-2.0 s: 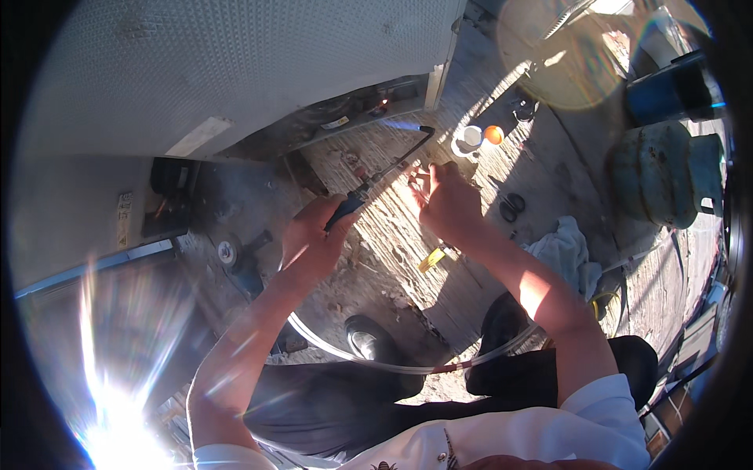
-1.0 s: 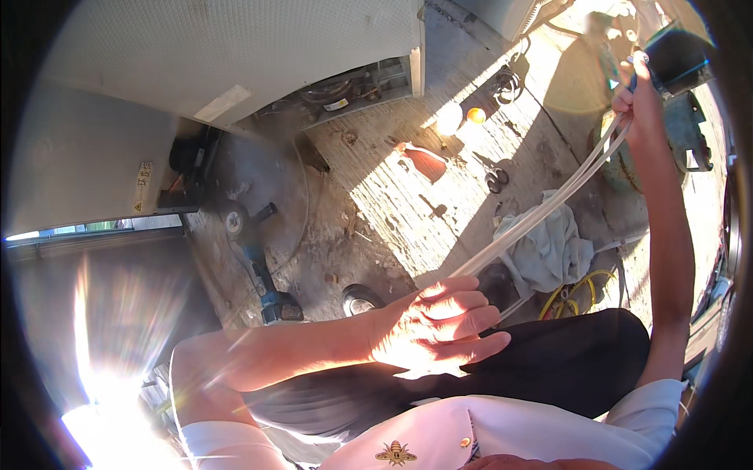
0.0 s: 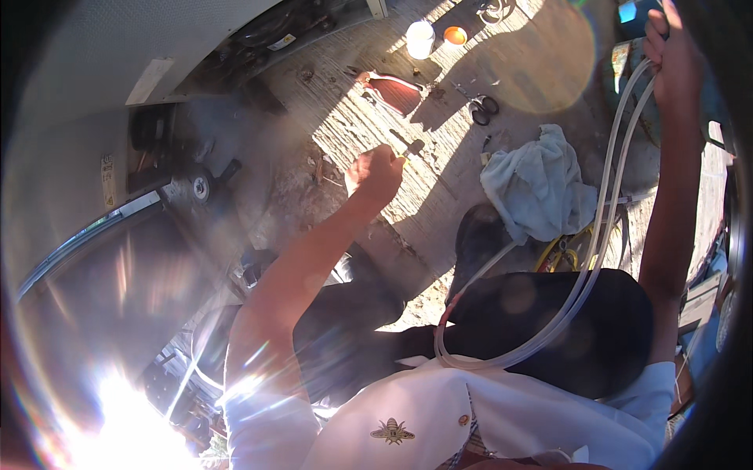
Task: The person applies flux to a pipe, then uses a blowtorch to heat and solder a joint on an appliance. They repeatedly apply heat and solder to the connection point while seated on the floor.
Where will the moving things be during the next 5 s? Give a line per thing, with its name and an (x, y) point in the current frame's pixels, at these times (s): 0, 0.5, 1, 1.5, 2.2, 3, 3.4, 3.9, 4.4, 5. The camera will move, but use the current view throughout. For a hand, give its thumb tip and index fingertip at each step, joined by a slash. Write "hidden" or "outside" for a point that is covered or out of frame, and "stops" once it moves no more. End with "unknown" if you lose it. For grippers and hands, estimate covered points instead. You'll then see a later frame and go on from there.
gas blowtorch with hoses: hidden hidden hidden hidden (576, 2) (436, 67) (362, 59) (336, 88) (328, 92) (309, 90)
thin brazing rod: hidden hidden (414, 152) (412, 137) (407, 87) (386, 263) (356, 94) (333, 98) (315, 94) (294, 99)
left hand: (401, 161)/(390, 164) (434, 167)/(431, 179) (436, 171)/(432, 179) (435, 172)/(430, 185) (418, 162)/(420, 148) (390, 185)/(371, 155) (319, 93)/(330, 87) (334, 93)/(326, 85) (326, 89)/(318, 85) (311, 89)/(304, 87)

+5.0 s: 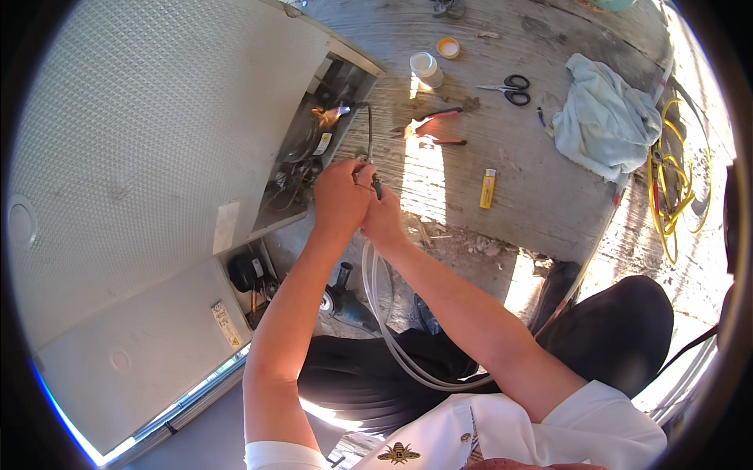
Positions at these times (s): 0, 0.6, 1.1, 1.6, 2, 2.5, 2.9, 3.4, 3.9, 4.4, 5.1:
thin brazing rod: (364, 184) (362, 184) (341, 167) (280, 122) (299, 130) (316, 122) stops
left hand: (372, 169)/(365, 170) (369, 167)/(363, 168) (339, 162)/(340, 152) (303, 130)/(308, 124) (302, 129)/(305, 123) (320, 122)/(319, 115) stops

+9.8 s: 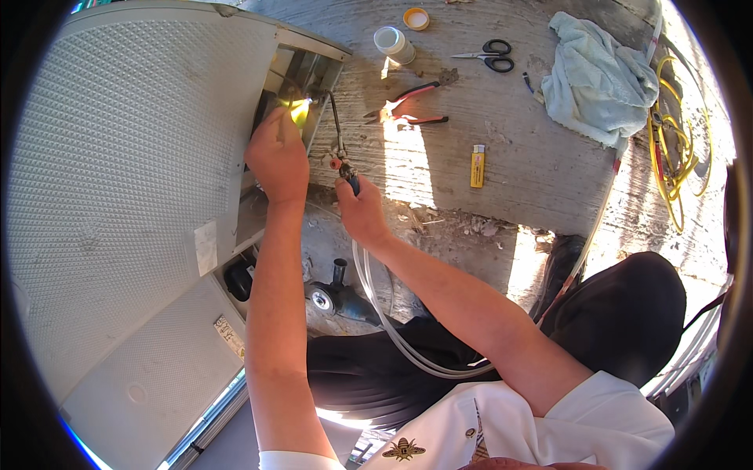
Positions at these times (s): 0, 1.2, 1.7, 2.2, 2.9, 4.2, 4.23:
gas blowtorch with hoses: (344, 166) (351, 167) (478, 117) (520, 74) (507, 57) (432, 143) (432, 142)
thin brazing rod: (284, 115) (281, 123) (311, 247) (363, 192) (371, 176) hidden hidden
left hand: (287, 115)/(287, 109) (282, 124)/(281, 116) (308, 259)/(309, 245) (353, 220)/(360, 197) (362, 197)/(368, 179) (411, 202)/(411, 199) (411, 202)/(411, 198)
right hand: (339, 181)/(342, 197) (347, 182)/(353, 197) (462, 132)/(455, 132) (509, 84)/(488, 86) (515, 65)/(477, 61) (426, 166)/(434, 160) (426, 165)/(434, 159)

